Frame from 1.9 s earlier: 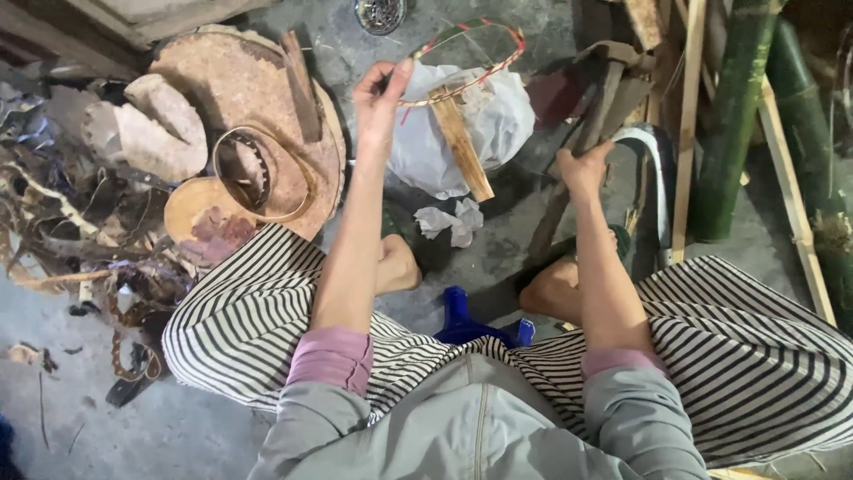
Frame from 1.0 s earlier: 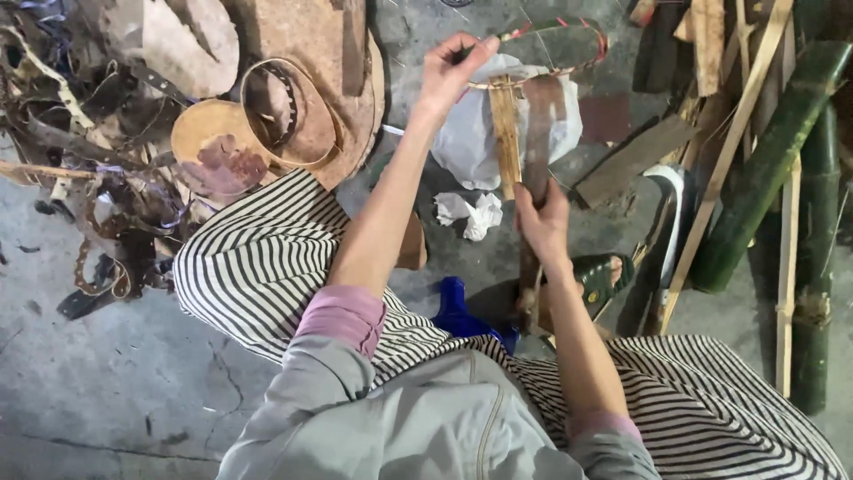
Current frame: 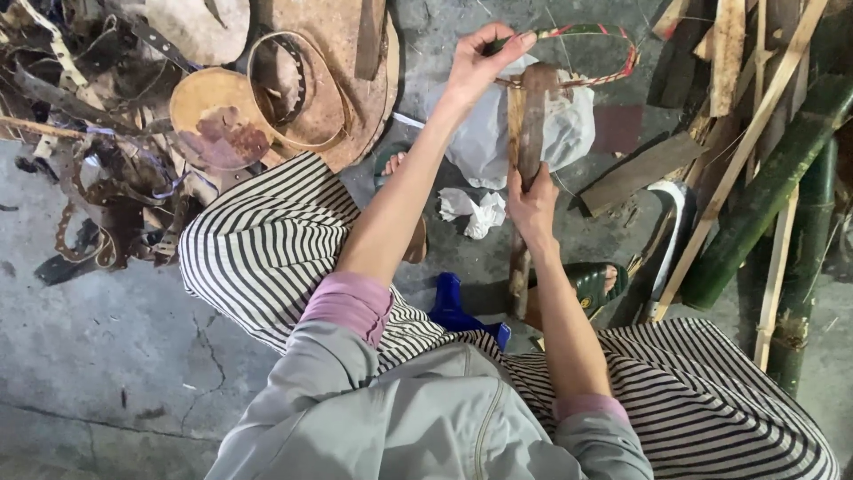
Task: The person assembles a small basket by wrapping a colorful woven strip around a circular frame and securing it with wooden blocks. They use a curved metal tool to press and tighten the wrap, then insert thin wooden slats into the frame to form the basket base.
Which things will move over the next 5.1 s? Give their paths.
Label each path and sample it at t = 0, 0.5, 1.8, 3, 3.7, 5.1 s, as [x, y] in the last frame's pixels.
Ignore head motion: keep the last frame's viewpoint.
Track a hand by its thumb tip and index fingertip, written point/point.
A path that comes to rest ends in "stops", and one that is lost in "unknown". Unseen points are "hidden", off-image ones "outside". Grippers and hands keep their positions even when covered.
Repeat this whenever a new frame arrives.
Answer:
bamboo hoop wrapped with red strip: [564, 55] [565, 52] [566, 64] [557, 90] [586, 117] [563, 90]
light wooden handle slat: [514, 131] [514, 129] [522, 143] [533, 182] [559, 205] [552, 212]
wooden-handled hammer: [528, 177] [526, 179] [611, 187] [615, 194] stops
left hand: [529, 40]/[517, 55] [528, 38]/[519, 54] [527, 53]/[523, 57] [582, 20]/[569, 27] [596, 54]/[599, 29] [522, 129]/[534, 119]
right hand: [515, 170]/[523, 180] [513, 172]/[525, 176] [598, 185]/[642, 167] [571, 243]/[560, 217] [594, 272]/[593, 229] [551, 259]/[578, 235]

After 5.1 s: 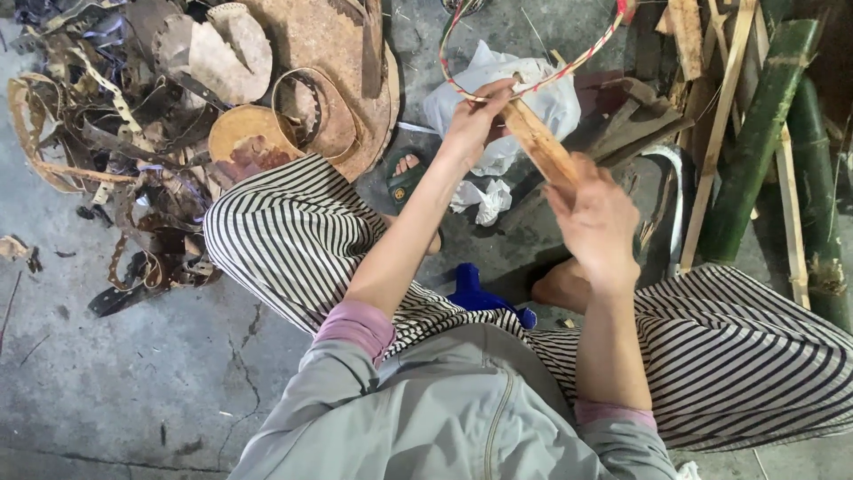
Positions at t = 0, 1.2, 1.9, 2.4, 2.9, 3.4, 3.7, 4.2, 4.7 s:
bamboo hoop wrapped with red strip: [533, 40] [564, 98] [569, 132] [585, 130] [588, 130] [580, 138] [569, 126] [523, 70] [524, 57]
light wooden handle slat: [545, 152] [519, 172] [501, 202] [496, 211] [500, 218] [494, 210] [492, 213] [477, 169] [488, 161]
left hand: [508, 92]/[517, 82] [519, 96]/[544, 91] [534, 124]/[547, 122] [542, 140]/[552, 143] [541, 146]/[549, 150] [531, 150]/[528, 155] [523, 152]/[514, 160] [488, 111]/[491, 121] [492, 100]/[503, 115]
right hand: [549, 182]/[569, 158] [503, 179]/[508, 179] [556, 150]/[558, 135] [563, 153]/[553, 144] [558, 155]/[546, 149] [557, 154]/[544, 150] [540, 153]/[533, 146] [567, 167]/[583, 164] [571, 143]/[594, 151]

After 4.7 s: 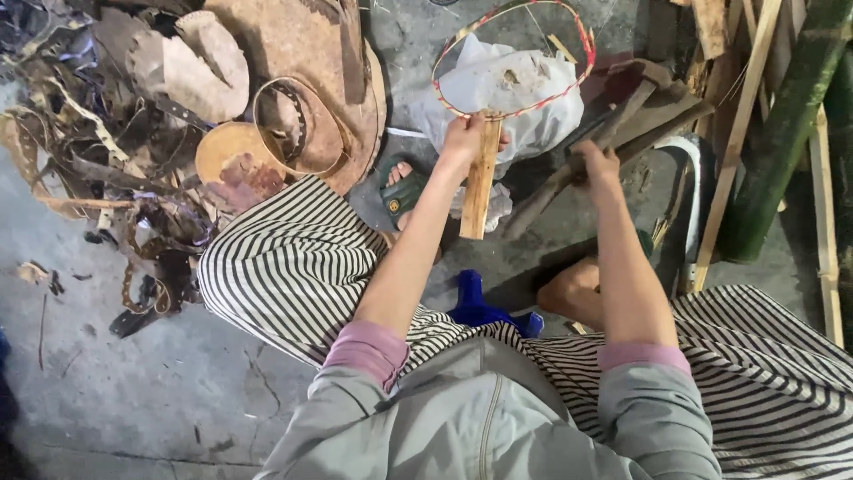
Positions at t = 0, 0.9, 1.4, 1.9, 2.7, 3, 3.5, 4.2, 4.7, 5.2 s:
bamboo hoop wrapped with red strip: [513, 59] [542, 40] [548, 34] [545, 37] [491, 12] outside [535, 5] [520, 7] [529, 12] [530, 5]
light wooden handle slat: [480, 176] [492, 168] [495, 168] [492, 173] [473, 136] [473, 105] [498, 106] [496, 104] [499, 97] [500, 95]
wooden-handled hammer: [590, 149] [588, 343] [501, 293] [497, 291] [669, 397] [625, 296] [542, 59] [494, 52] [468, 28] [463, 33]
left hand: [480, 110]/[493, 125] [490, 98]/[501, 101] [485, 96]/[481, 124] [488, 104]/[500, 113] [461, 50]/[474, 51] [463, 36]/[466, 38] [495, 44]/[489, 62] [486, 43]/[480, 71] [481, 60]/[477, 70] [487, 44]/[476, 62]
right hand: [573, 143]/[601, 146] [579, 272]/[593, 269] [530, 254]/[553, 243] [531, 236]/[545, 236] [662, 258]/[667, 256] [590, 228]/[597, 211] [515, 150]/[520, 152] [493, 130]/[500, 138] [485, 107]/[494, 124] [486, 108]/[500, 125]

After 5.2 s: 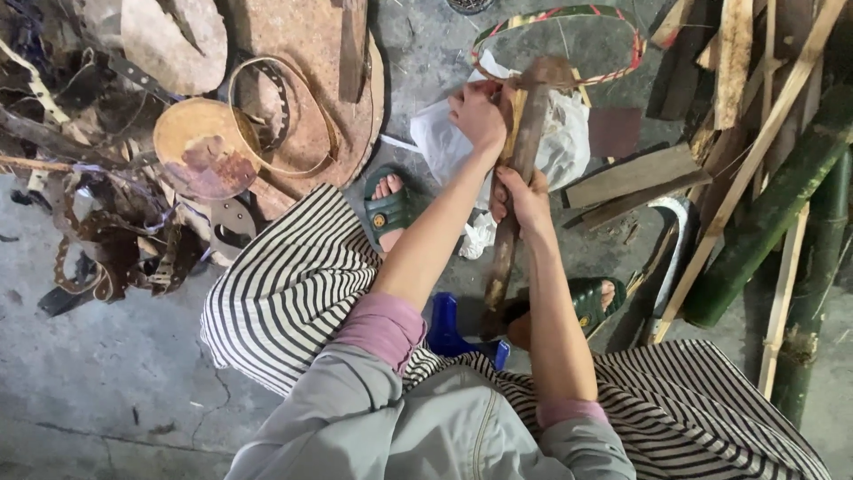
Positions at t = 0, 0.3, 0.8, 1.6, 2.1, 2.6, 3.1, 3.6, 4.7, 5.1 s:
bamboo hoop wrapped with red strip: [558, 47] [557, 44] [553, 37] [571, 51] [569, 42] [576, 51] [580, 57] [583, 54] [583, 58] [589, 64]
wooden-handled hammer: [518, 184] [519, 179] [525, 189] [526, 187] [527, 189] [535, 194] [534, 191] [541, 189] stops
left hand: [505, 80]/[489, 92] [510, 78]/[495, 89] [503, 89]/[484, 94] [498, 91]/[490, 89] [518, 137]/[496, 116] [510, 126]/[497, 116] stops
right hand: [499, 168]/[511, 189] [498, 167]/[507, 190] [506, 168]/[513, 185] [508, 168]/[515, 157] [515, 169]/[516, 169] [523, 175]/[526, 175] [521, 167]/[522, 174] [531, 168]/[540, 174] [527, 169]/[532, 173] [538, 164]/[537, 169]

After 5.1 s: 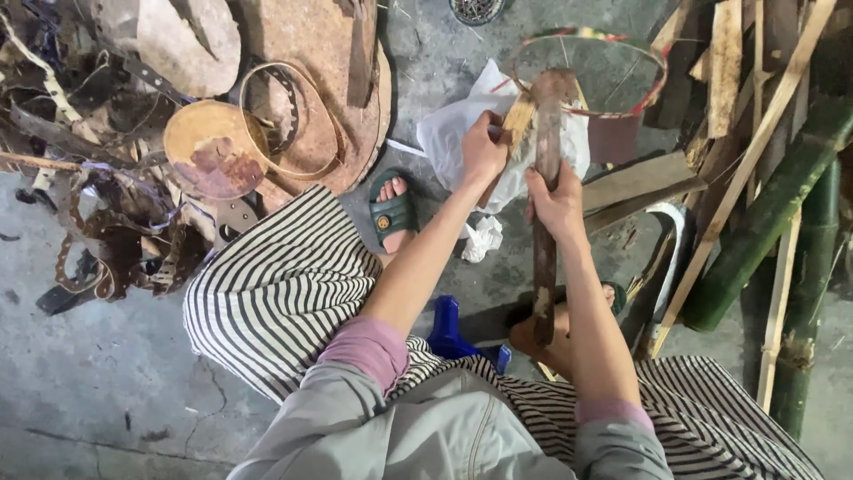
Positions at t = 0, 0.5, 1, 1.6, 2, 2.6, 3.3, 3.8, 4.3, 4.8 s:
bamboo hoop wrapped with red strip: [589, 72] [591, 76] [596, 77] [604, 71] [596, 76] [644, 14] [684, 291] [596, 248] [579, 243] [577, 209]
light wooden handle slat: [509, 139] [508, 144] [514, 143] [513, 143] [510, 148] [543, 142] [566, 315] [539, 310] [516, 303] [508, 298]
wooden-handled hammer: [546, 193] [552, 191] [548, 189] [548, 186] [546, 208] [591, 237] [598, 253] [606, 270] stops
left hand: [510, 131]/[501, 123] [510, 132]/[502, 122] [511, 133]/[501, 121] [513, 135]/[505, 125] [512, 133]/[502, 122] [547, 124]/[536, 111] [563, 253]/[561, 230] [531, 221]/[527, 225] [530, 207]/[527, 204] [522, 225]/[535, 223]
right hand: [541, 166]/[540, 170] [538, 164]/[540, 174] [535, 161]/[536, 172] [535, 158]/[538, 168] [534, 177]/[534, 187] [599, 210]/[626, 209] [600, 253]/[597, 239] [567, 254]/[570, 241] [549, 252]/[544, 240] [537, 234]/[541, 229]

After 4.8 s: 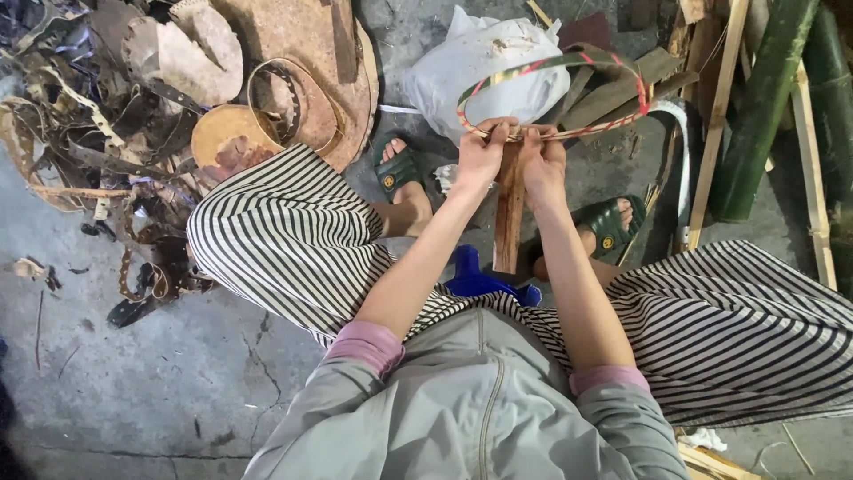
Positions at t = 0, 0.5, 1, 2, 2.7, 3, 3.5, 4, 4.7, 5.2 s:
bamboo hoop wrapped with red strip: [553, 96] [555, 110] [554, 110] [546, 96] [538, 104] [542, 117] [734, 128] [838, 187] [822, 150] [725, 118]
light wooden handle slat: [509, 204] [509, 205] [507, 207] [510, 212] [510, 209] [509, 210] [604, 189] [683, 183] [666, 166] [584, 180]
narrow brown wooden slat: [648, 97] [648, 97] [648, 97] [648, 97] [648, 97] [648, 97] [648, 97] [659, 97] [642, 93] [543, 100]
left hand: [505, 126]/[517, 121] [518, 133]/[518, 126] [515, 136]/[516, 124] [505, 140]/[504, 134] [511, 138]/[514, 129] [506, 148]/[510, 135] [521, 130]/[517, 120] [605, 143]/[599, 129] [572, 144]/[576, 125] [496, 167]/[500, 145]
right hand: [521, 130]/[527, 131] [531, 136]/[527, 140] [518, 138]/[513, 134] [511, 143]/[508, 144] [523, 136]/[509, 143] [517, 145]/[507, 145] [680, 131]/[660, 125] [782, 165]/[779, 146] [761, 126]/[757, 107] [648, 107]/[628, 111]

